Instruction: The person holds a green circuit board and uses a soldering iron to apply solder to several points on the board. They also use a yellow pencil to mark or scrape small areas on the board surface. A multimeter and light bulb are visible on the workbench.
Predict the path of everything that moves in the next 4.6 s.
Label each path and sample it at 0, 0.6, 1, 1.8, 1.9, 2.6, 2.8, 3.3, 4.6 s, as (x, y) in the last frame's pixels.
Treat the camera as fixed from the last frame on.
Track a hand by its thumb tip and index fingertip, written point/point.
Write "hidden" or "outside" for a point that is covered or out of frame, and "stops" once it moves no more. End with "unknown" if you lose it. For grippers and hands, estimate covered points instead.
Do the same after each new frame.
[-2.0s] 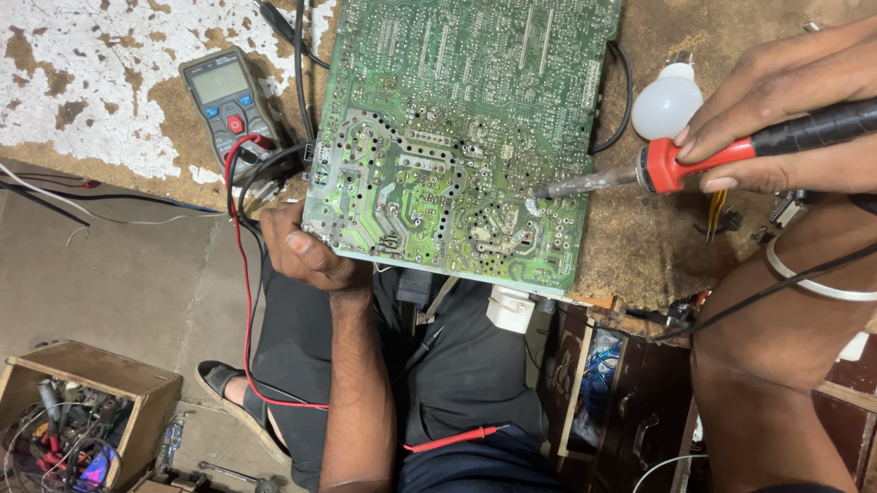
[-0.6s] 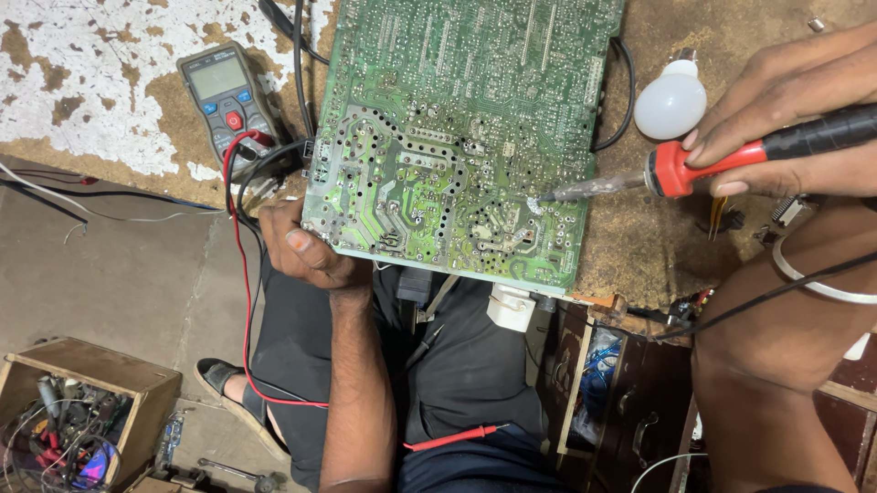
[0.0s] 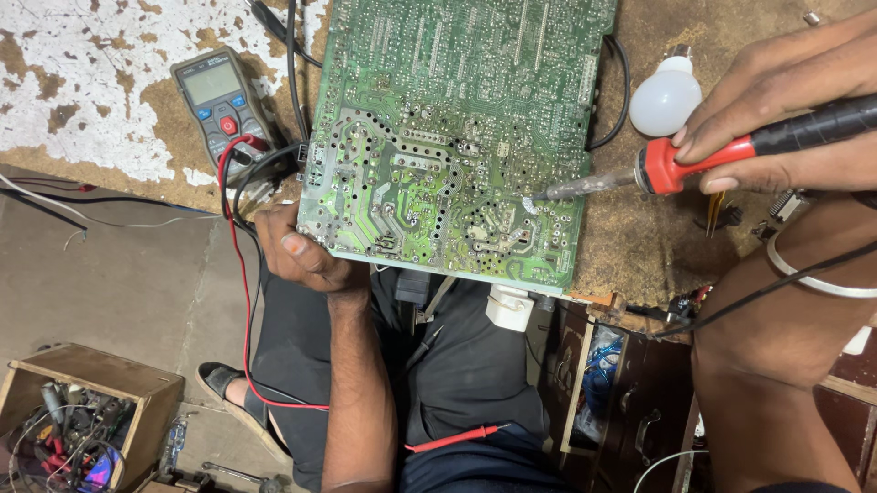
red and black soldering iron: (713, 156) (714, 158) (717, 152) (715, 149) (717, 153) (716, 147) (719, 158) (719, 157) (828, 249)
left hand: (292, 239)/(317, 207) (291, 240)/(320, 206) (290, 235)/(319, 206) (295, 234)/(320, 198) (292, 234)/(320, 196) (294, 235)/(322, 196) (296, 238)/(322, 199) (296, 238)/(324, 201) (273, 246)/(303, 209)
right hand: (718, 189)/(691, 161) (712, 186)/(684, 160) (712, 181)/(685, 155) (712, 183)/(686, 161) (711, 185)/(685, 163) (712, 180)/(687, 156) (714, 185)/(686, 161) (716, 183)/(686, 160) (802, 253)/(803, 238)

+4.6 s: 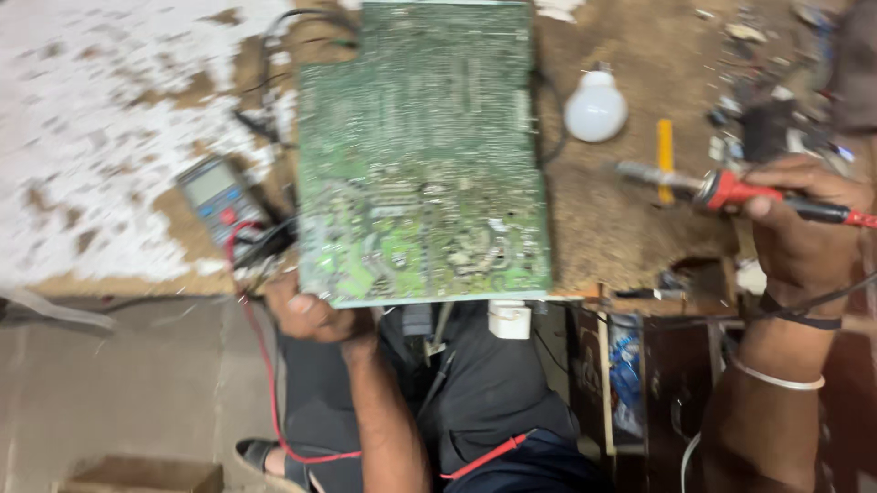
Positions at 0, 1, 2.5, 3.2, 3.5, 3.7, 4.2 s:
green circuit board: (425, 157) (423, 163) (433, 167) (439, 164) (438, 165) (437, 167) (435, 172)
red and black soldering iron: (754, 196) outside (827, 212) stops
yellow tweezers: (666, 159) (666, 159) (638, 101) (520, 115) (517, 151) (513, 161) (513, 167)
left hand: (294, 301)/(313, 265) (299, 302)/(313, 271) (310, 295)/(327, 255) stops
right hand: (752, 203)/(750, 191) outside (655, 114)/(660, 94) (509, 130)/(505, 128) (508, 132)/(509, 168) (506, 147)/(510, 179) (508, 165)/(509, 189)

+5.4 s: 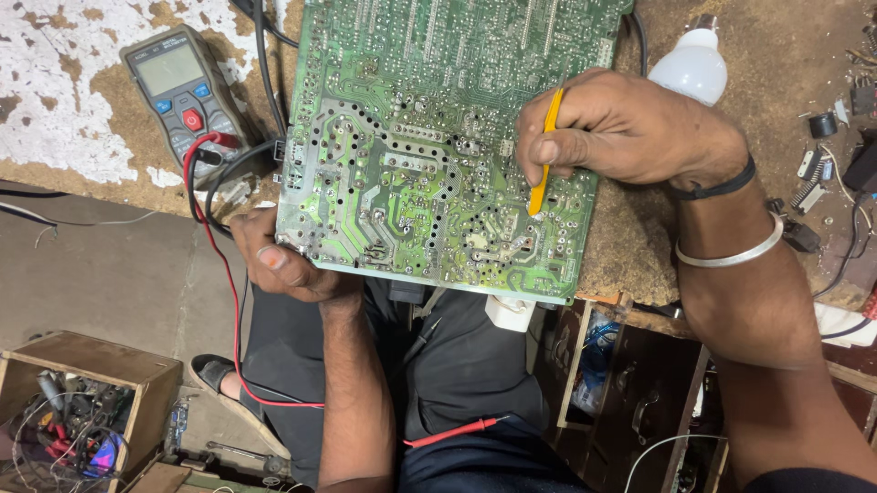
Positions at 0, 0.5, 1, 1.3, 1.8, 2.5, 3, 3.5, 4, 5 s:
green circuit board: (452, 127) (452, 126) (449, 124) (450, 118) (459, 105) (457, 108) (455, 106) (428, 108) (439, 106) (458, 100)
yellow tweezers: (545, 152) (546, 149) (593, 40) (542, 30) outside (550, 125) (544, 134) (525, 131) (521, 133) (530, 134)
left hand: (266, 253)/(296, 209) (267, 256)/(298, 209) (266, 253)/(296, 209) (270, 252)/(298, 205) (270, 247)/(301, 207) (268, 249)/(300, 203) (275, 252)/(300, 208) (250, 240)/(273, 220) (272, 245)/(255, 230) (281, 246)/(306, 200)
right hand: (539, 153)/(536, 179) (541, 146)/(539, 173) (623, 28)/(544, 36) (534, 54)/(550, 36) outside (546, 169)/(528, 153) (541, 181)/(523, 159) (522, 169)/(508, 152) (523, 179)/(502, 153) (527, 176)/(510, 150)

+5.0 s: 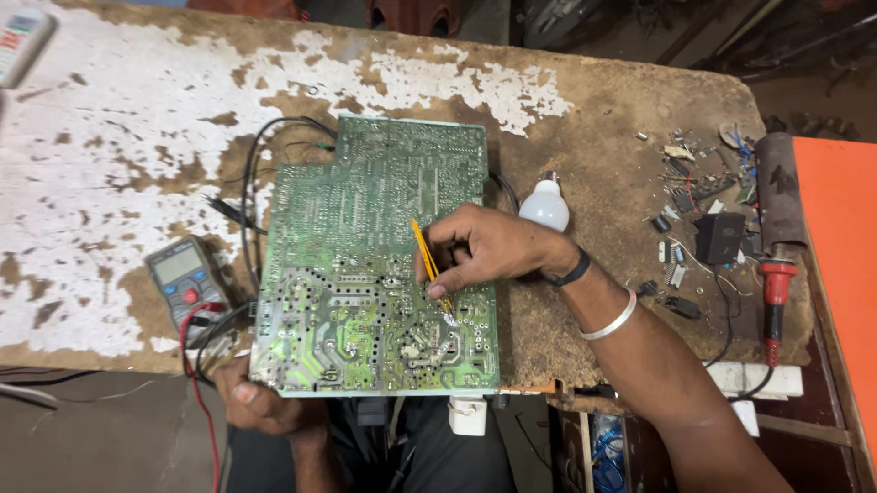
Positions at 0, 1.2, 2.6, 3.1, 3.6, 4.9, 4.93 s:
yellow tweezers: (432, 268) (432, 265) (436, 257) (444, 262) (451, 242) stops
left hand: (241, 387)/(269, 348) (235, 395)/(261, 367) (236, 397)/(263, 359) (237, 394)/(268, 354) stops
right hand: (434, 299)/(422, 282) (439, 299)/(424, 279) (435, 292)/(429, 272) (447, 298)/(437, 279) (437, 274)/(442, 280) (439, 276)/(430, 274) (438, 275)/(430, 273)

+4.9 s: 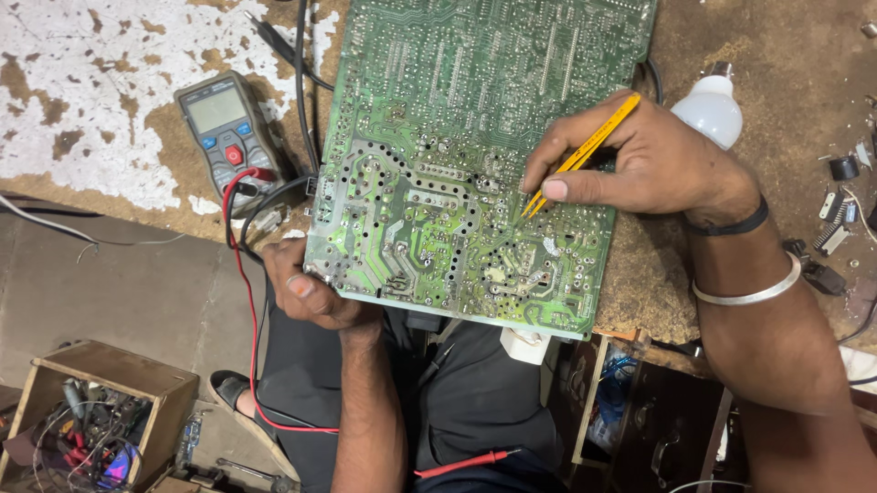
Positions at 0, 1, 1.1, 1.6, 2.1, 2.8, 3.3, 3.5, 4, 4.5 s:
green circuit board: (476, 159) (465, 137) (462, 140) (463, 137) (478, 151) (474, 159) stops
yellow tweezers: (582, 153) (534, 163) (526, 168) (516, 177) (563, 165) (576, 168) (574, 164) (576, 161) (579, 155) (587, 178)
left hand: (296, 287)/(324, 242) (324, 280)/(306, 271) (307, 276)/(321, 264) (286, 294)/(315, 255) (292, 284)/(327, 243) stops
right hand: (553, 195)/(536, 187) (493, 198)/(497, 194) (484, 206)/(497, 207) (480, 211)/(509, 212) (561, 144)/(535, 176) (575, 163)/(550, 171) (576, 163)/(548, 169) (575, 157)/(551, 166) (554, 172)/(559, 167) (549, 205)/(541, 193)

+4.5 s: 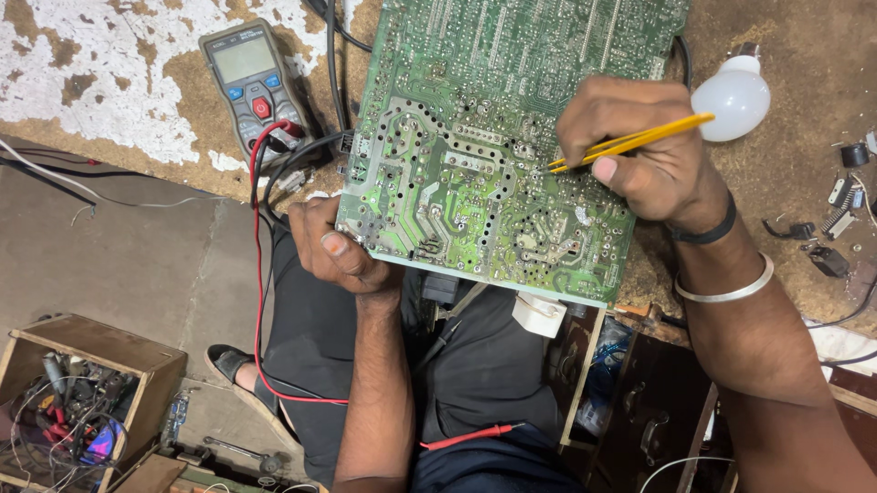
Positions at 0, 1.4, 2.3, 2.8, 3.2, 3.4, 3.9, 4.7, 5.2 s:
yellow tweezers: (630, 142) (630, 153) (644, 118) (637, 140) (627, 148) (628, 150) (621, 140) (627, 147) (627, 148)
right hand: (595, 166)/(578, 159) (597, 173)/(572, 169) (583, 147)/(578, 154) (585, 169)/(574, 159) (571, 176)/(564, 163) (574, 176)/(565, 164) (564, 166)/(560, 160) (560, 168)/(562, 161) (570, 169)/(559, 164)

